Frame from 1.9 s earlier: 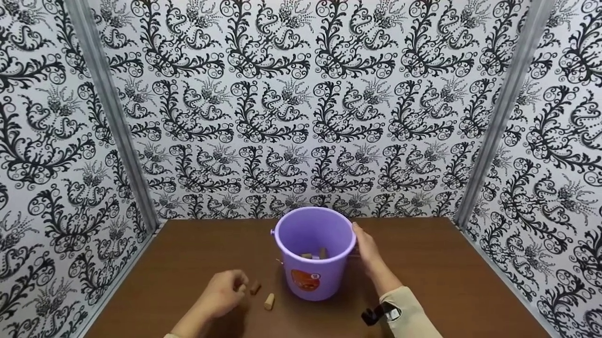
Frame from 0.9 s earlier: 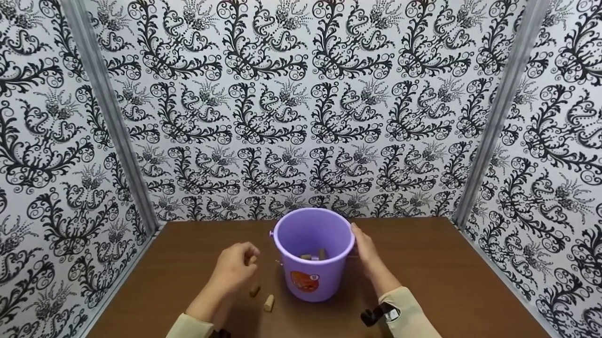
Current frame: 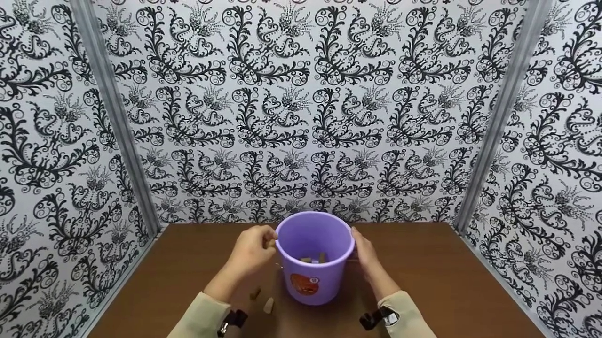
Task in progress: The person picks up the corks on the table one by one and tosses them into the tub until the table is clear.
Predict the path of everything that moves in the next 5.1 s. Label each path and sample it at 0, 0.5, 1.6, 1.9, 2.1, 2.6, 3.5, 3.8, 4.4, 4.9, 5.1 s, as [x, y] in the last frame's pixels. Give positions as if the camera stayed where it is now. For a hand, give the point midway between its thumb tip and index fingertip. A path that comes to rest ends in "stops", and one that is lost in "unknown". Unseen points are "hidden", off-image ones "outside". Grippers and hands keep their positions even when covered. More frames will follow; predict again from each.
tan cork: [271, 243] [288, 237] [311, 225] hidden hidden hidden hidden hidden hidden hidden hidden
left hand: [275, 248] [290, 242] [314, 233] [315, 233] [316, 233] [312, 233] [295, 252] [285, 257] [266, 264] [254, 268] [252, 270]

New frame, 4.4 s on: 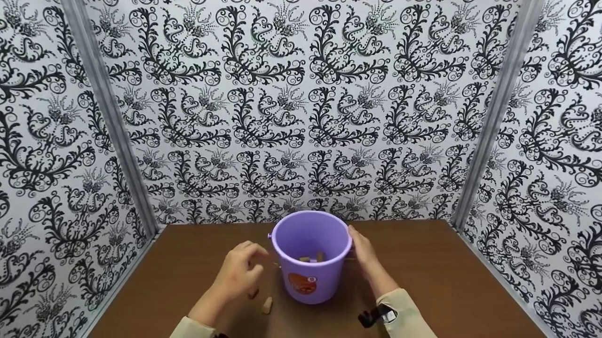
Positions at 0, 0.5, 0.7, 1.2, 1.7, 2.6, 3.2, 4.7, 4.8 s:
left hand: [263, 263] [252, 268] [250, 270] [252, 284] [255, 291] [257, 293] [256, 289] stops

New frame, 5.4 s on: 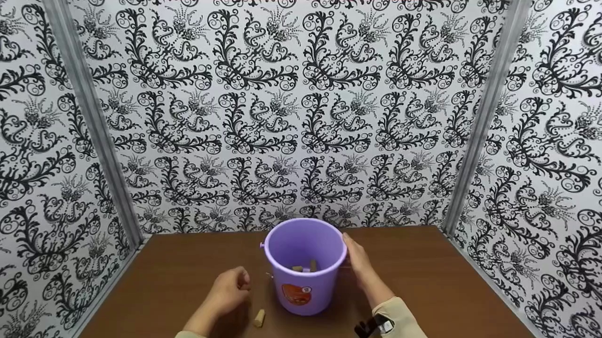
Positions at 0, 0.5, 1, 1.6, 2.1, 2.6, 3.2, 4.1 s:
dark brown cork: [246, 287] [249, 286] [246, 271] [247, 247] [255, 229] [271, 226] [295, 232] hidden
left hand: [247, 291] [250, 291] [249, 277] [250, 252] [256, 234] [277, 231] [296, 239] [306, 237]

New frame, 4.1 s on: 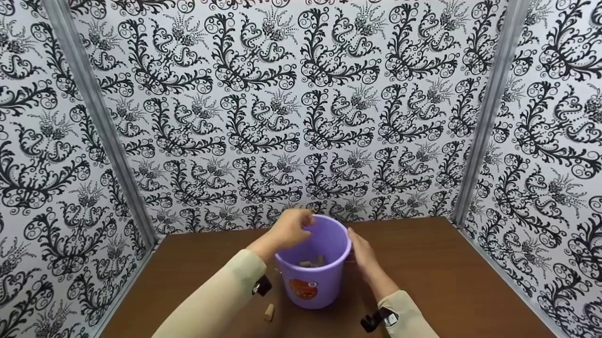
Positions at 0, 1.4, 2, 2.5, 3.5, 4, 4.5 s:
left hand: [310, 234] [277, 269] [273, 278] [274, 289] [276, 298] [274, 302] [275, 304]

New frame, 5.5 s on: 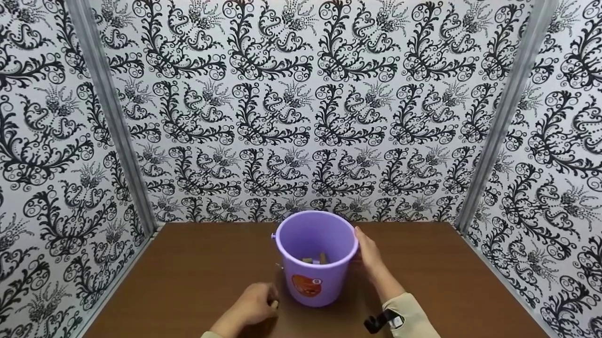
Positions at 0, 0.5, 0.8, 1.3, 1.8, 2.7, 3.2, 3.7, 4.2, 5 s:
light tan cork: [275, 304] [276, 306] [276, 306] [276, 306] [275, 308] [273, 305] [267, 293] [268, 282] [264, 271] [268, 250]
left hand: [276, 309] [276, 311] [276, 312] [272, 311] [272, 311] [276, 308] [269, 298] [270, 286] [268, 273] [270, 255]

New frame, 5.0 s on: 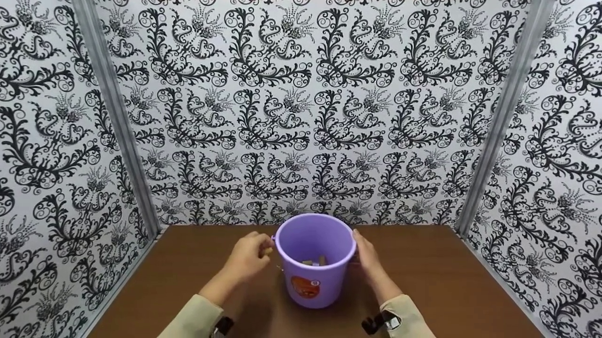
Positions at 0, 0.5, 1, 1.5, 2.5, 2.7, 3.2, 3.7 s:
light tan cork: [267, 252] [273, 242] [280, 235] [296, 227] hidden hidden hidden hidden
left hand: [270, 256] [276, 246] [285, 239] [302, 231] [321, 227] stops

